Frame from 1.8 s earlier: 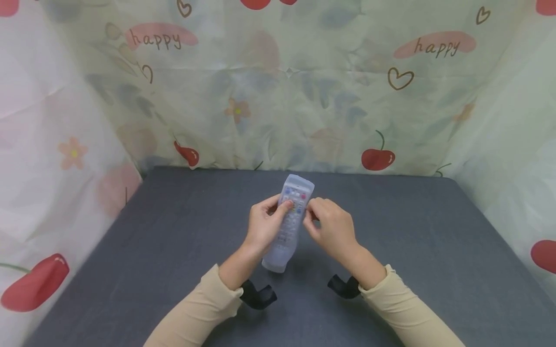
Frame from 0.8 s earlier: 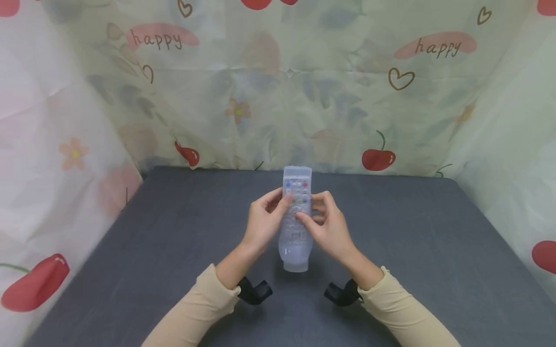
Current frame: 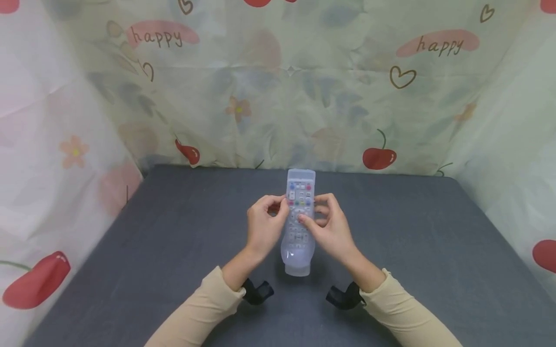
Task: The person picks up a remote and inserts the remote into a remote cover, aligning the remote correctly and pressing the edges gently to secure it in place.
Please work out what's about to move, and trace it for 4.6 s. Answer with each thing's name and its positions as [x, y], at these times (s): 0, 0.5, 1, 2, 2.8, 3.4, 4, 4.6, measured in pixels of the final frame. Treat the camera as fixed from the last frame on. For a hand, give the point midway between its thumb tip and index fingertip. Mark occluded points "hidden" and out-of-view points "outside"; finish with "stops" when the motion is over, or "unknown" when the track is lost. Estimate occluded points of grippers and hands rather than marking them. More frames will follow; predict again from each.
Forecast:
right hand: [305, 209] [306, 207] [308, 206] [313, 199] [315, 210] [302, 205] [310, 205] [308, 207]

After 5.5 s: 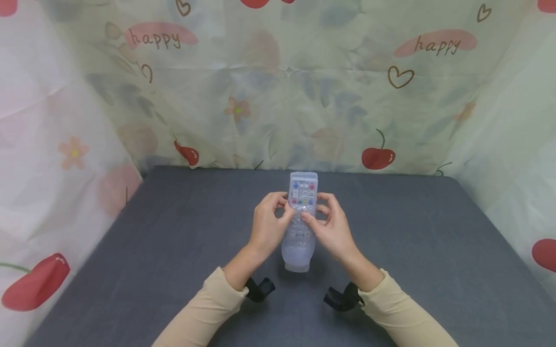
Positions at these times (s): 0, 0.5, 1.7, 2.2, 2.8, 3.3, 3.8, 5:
left hand: [290, 206] [291, 194] [298, 202] [293, 196] [290, 196] [292, 194] [291, 195] [288, 203]

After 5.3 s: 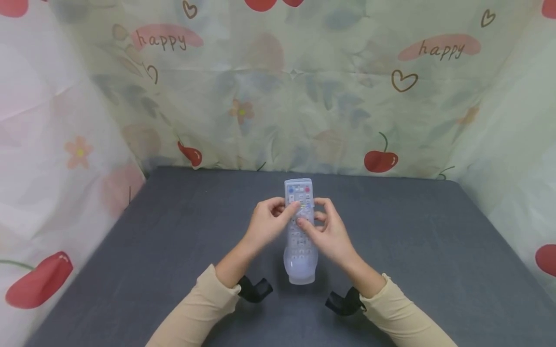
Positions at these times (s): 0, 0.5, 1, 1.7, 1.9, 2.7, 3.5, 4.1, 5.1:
white remote control: [300, 229] [299, 226] [299, 228] [294, 225] [294, 224] [292, 219] [299, 222] [301, 222] [300, 226]
translucent silicone remote cover: [300, 238] [299, 235] [299, 237] [293, 233] [293, 231] [293, 229] [299, 231] stops
left hand: [296, 204] [296, 201] [299, 204] [293, 199] [292, 197] [290, 193] [286, 199] [290, 205] [297, 199]

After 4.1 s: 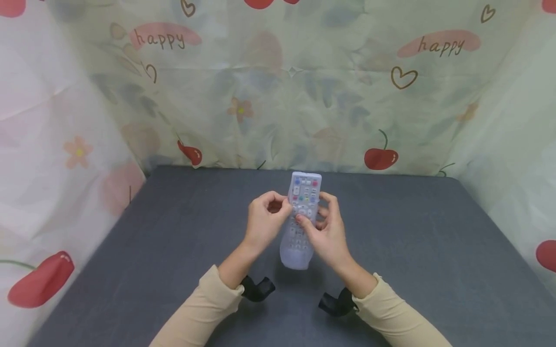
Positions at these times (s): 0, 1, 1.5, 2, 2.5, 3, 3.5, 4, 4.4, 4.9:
left hand: [290, 203] [296, 198] [294, 197] [297, 199] [296, 199] [293, 194] [293, 192] [292, 193] [289, 196] [289, 199]

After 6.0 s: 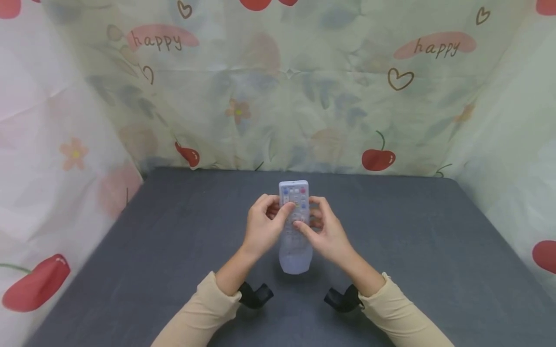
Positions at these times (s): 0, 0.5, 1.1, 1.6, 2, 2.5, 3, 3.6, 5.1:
white remote control: [295, 226] [292, 220] [298, 216] [298, 241] [298, 236] [298, 234] [298, 236] [297, 243] [298, 250]
translucent silicone remote cover: [295, 234] [293, 228] [299, 221] [297, 250] [299, 246] [299, 244] [299, 246] [298, 252] [297, 260]
left hand: [291, 203] [287, 197] [285, 199] [290, 211] [293, 215] [294, 214] [289, 194] [289, 202] [295, 205]
right hand: [298, 211] [294, 225] [301, 222] [306, 221] [313, 210] [310, 211] [307, 215] stops

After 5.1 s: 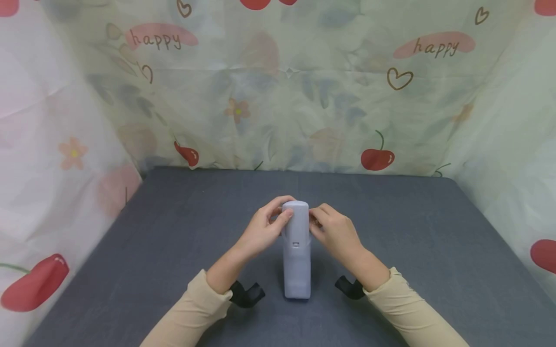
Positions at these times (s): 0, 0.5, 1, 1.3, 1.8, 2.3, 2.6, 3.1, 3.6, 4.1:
white remote control: [297, 250] [303, 257] [305, 260] [308, 260] [311, 254] [305, 249] [303, 245] [301, 244] [302, 242] [306, 241]
translucent silicone remote cover: [297, 259] [303, 268] [306, 271] [308, 271] [313, 263] [306, 257] [304, 254] [303, 254] [303, 252] [307, 250]
right hand: [308, 217] [312, 210] [312, 203] [313, 201] [313, 202] [313, 209] [308, 204] [306, 201] [299, 207] [303, 206]

